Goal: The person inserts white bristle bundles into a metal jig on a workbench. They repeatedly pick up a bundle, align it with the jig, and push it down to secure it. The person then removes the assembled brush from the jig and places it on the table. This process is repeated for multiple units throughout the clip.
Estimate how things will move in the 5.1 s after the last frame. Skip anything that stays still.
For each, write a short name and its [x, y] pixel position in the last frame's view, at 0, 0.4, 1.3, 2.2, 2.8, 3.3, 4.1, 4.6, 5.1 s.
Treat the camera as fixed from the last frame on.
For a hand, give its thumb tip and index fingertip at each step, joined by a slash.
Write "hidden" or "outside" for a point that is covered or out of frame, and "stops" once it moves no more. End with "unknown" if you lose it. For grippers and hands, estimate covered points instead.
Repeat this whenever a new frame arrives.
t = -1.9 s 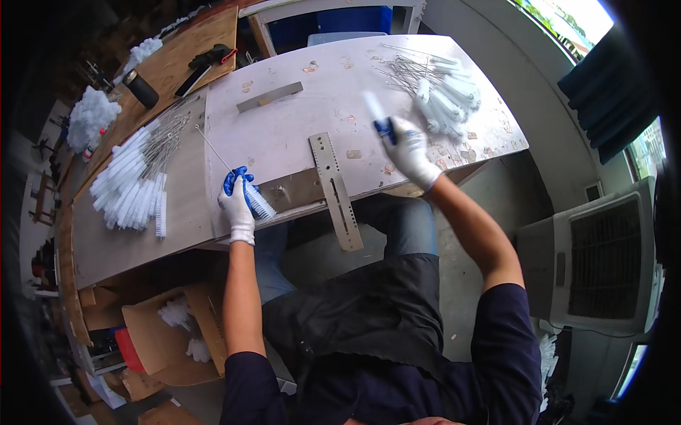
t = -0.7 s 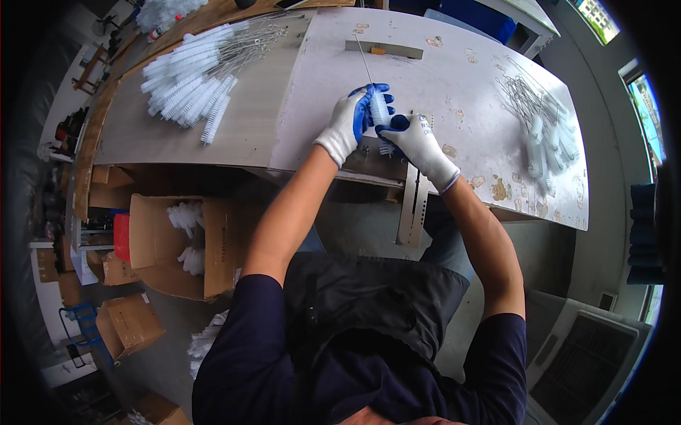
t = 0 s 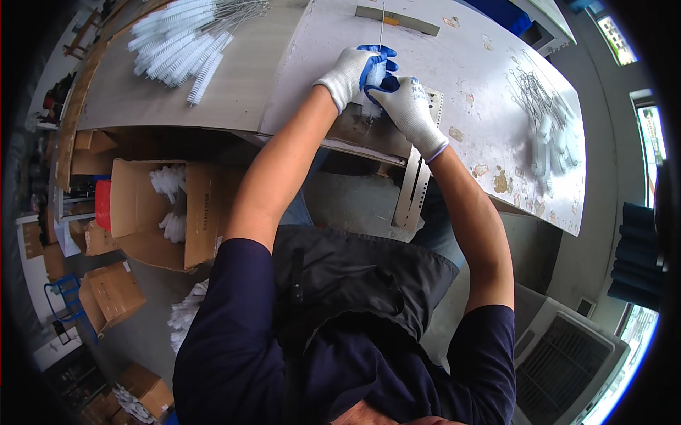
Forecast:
white bristle brush with wire handle: [376, 79] [376, 83] [365, 133] [360, 150] [327, 131] [321, 115] [371, 96] [354, 90] [370, 78]
white bristle brush with wire handle: [208, 71] [208, 71] [208, 71] [208, 71] [208, 71] [208, 71] [208, 71] [216, 45] [302, 90]
left hand: [385, 53]/[395, 54] [384, 54]/[395, 53] [339, 127]/[341, 118] [352, 158]/[357, 172] [302, 160]/[301, 133] [282, 116]/[287, 102] [384, 61]/[389, 65] [230, 53]/[215, 44] [320, 66]/[325, 68]
right hand: [368, 92]/[385, 93] [382, 128]/[377, 92] [379, 132]/[385, 131] [369, 148]/[386, 138] [361, 141]/[380, 130] [356, 130]/[373, 129] [356, 134]/[374, 130] [362, 129]/[378, 121] [376, 121]/[388, 110]

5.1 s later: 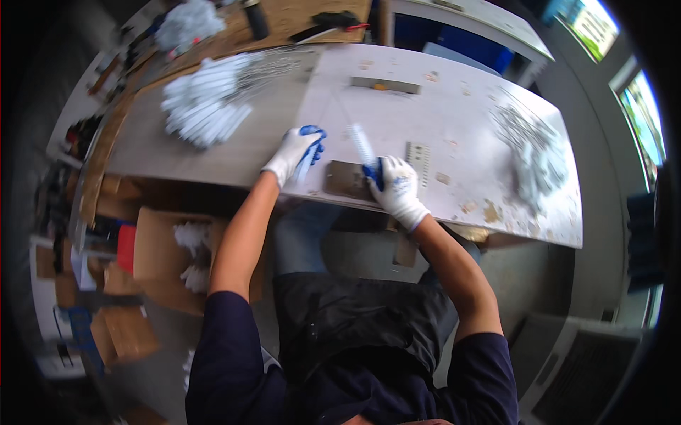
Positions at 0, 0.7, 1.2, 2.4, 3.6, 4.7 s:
white bristle brush with wire handle: [361, 142] [532, 156] hidden hidden hidden hidden
white bristle brush with wire handle: [308, 157] [313, 165] [334, 138] [363, 142] [397, 224] [333, 188]
left hand: [321, 136]/[325, 138] [313, 137]/[319, 136] [333, 114]/[345, 113] [369, 124]/[376, 127] [384, 203]/[400, 203] [316, 223]/[317, 210]
right hand: [370, 178]/[379, 167] [527, 168]/[540, 162] [349, 165]/[357, 165] [377, 189]/[362, 163] [365, 181]/[377, 185] [363, 197]/[377, 185]

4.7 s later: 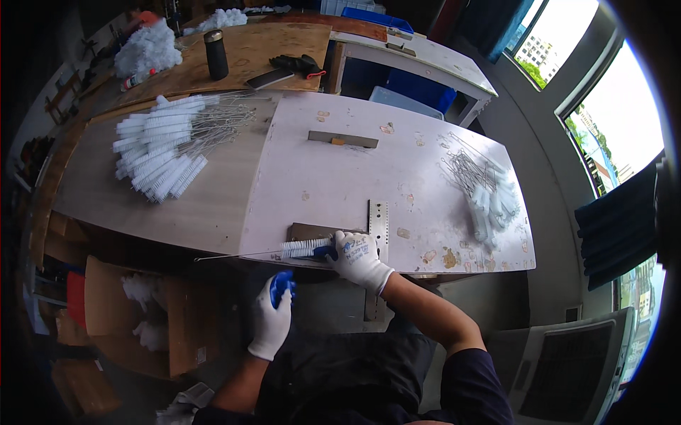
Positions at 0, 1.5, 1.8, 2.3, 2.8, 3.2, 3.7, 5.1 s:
white bristle brush with wire handle: [300, 250] [313, 213] [310, 214] [300, 213] [485, 190] [477, 190] [468, 191] [468, 191]
white bristle brush with wire handle: [193, 172] [190, 173] [251, 201] [277, 224] [279, 225] [276, 222] [329, 198] [350, 205]
left hand: [285, 286]/[285, 272] [216, 172]/[205, 159] [253, 181]/[253, 186] [276, 199]/[270, 195] [279, 200]/[272, 195] [273, 191]/[277, 193] [322, 175]/[335, 173] [354, 188]/[359, 190]
right hand: [328, 256]/[340, 243] [323, 245]/[334, 236] [323, 246]/[332, 234] [317, 241]/[329, 234] [474, 206]/[485, 208] [434, 219]/[441, 217] [330, 220]/[337, 218] [336, 243]/[338, 233]

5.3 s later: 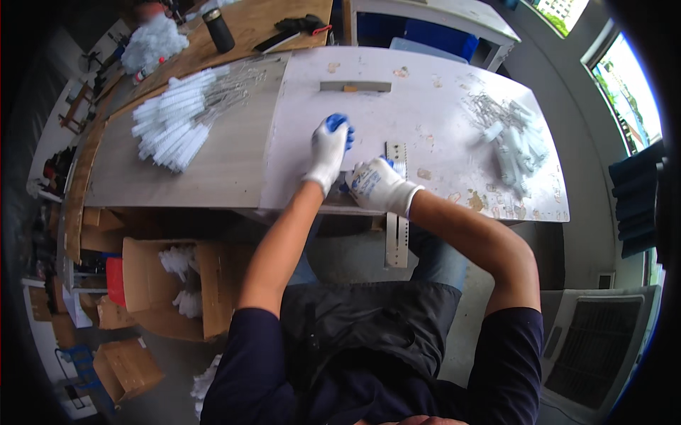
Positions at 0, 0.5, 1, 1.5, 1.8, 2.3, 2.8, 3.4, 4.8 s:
white bristle brush with wire handle: [367, 170] [393, 207] [361, 232] [333, 212] [331, 207] [311, 189] [332, 177] [322, 156] [356, 140]
left hand: [350, 127]/[354, 123] [373, 214]/[379, 213] [355, 219]/[364, 229] [320, 223]/[323, 233] [313, 220]/[317, 222] [295, 193]/[301, 185] [327, 137]/[336, 134] [310, 132]/[313, 131] [291, 142]/[293, 142]
right hand: [360, 190]/[362, 186] [355, 184]/[365, 186] [350, 187]/[364, 190] [360, 199]/[361, 186] [357, 199]/[362, 189] [344, 197]/[354, 189] [345, 199]/[353, 194] [337, 186]/[350, 183] [356, 172]/[366, 165]

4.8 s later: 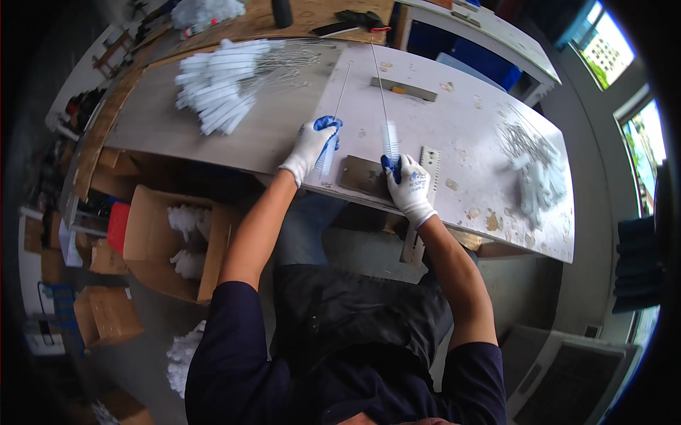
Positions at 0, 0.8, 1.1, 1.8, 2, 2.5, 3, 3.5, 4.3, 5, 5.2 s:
white bristle brush with wire handle: [390, 138] [547, 181] hidden hidden hidden hidden hidden hidden hidden hidden hidden
white bristle brush with wire handle: [328, 147] [325, 157] [353, 148] [385, 139] [382, 140] [383, 147] [394, 155] [405, 204] [367, 201] [351, 173] [353, 169]
left hand: [327, 128]/[328, 128] [327, 136]/[330, 130] [350, 125]/[360, 121] [385, 123]/[395, 122] [388, 126]/[393, 125] [386, 133]/[396, 130] [405, 141]/[409, 143] [374, 207]/[380, 203] [354, 211]/[361, 219] [329, 169]/[335, 164] [334, 150]/[341, 144]
right hand: [384, 168]/[395, 164] [544, 181]/[557, 183] [453, 176]/[460, 176] [382, 155]/[395, 158] [380, 151]/[391, 155] [391, 184]/[389, 159] [386, 181]/[387, 173] [391, 187]/[396, 185] [389, 194]/[394, 179] [377, 191]/[389, 182] [378, 187]/[390, 179]

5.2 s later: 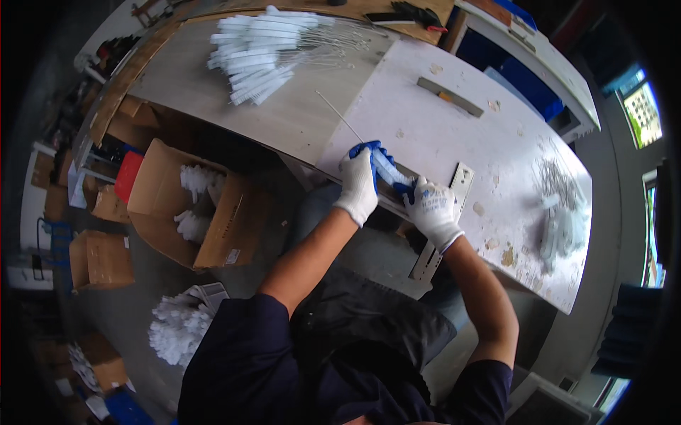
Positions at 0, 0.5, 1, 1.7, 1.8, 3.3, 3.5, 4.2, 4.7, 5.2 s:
white bristle brush with wire handle: [385, 169] [424, 160] [406, 156] [407, 152] [420, 150] hidden hidden hidden hidden hidden
white bristle brush with wire handle: hidden hidden hidden [332, 125] [353, 136] [368, 140] [404, 144] [417, 153] [421, 155] [424, 176]
left hand: [370, 144]/[379, 140] [436, 143]/[447, 143] [317, 88]/[314, 73] [341, 97]/[342, 85] [367, 114]/[367, 102] [371, 120]/[370, 103] [403, 127]/[413, 117] [426, 139]/[432, 133] [427, 141]/[436, 136] [420, 138]/[425, 132]
right hand: [406, 194]/[420, 188] [404, 203]/[418, 193] [403, 190]/[419, 183] [410, 188]/[421, 179] [415, 182]/[427, 179] [503, 209]/[510, 203] [415, 178]/[421, 178] [420, 171]/[426, 174] [414, 194]/[413, 169] [411, 193]/[424, 187]

